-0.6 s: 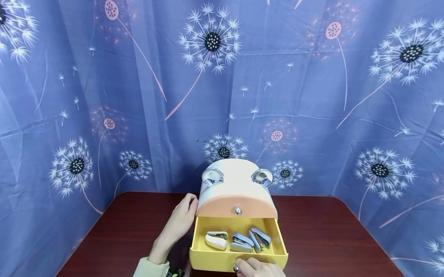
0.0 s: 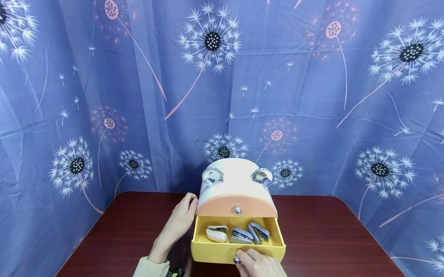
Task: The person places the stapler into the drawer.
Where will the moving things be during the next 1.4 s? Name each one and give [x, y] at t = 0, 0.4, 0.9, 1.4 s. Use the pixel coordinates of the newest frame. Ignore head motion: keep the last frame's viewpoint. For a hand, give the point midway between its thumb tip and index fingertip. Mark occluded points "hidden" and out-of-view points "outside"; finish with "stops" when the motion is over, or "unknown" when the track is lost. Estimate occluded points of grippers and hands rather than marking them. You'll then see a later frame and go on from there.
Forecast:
yellow drawer: [238, 247] [237, 239] [237, 231] hidden
right hand: [238, 260] [238, 251] [237, 242] unknown

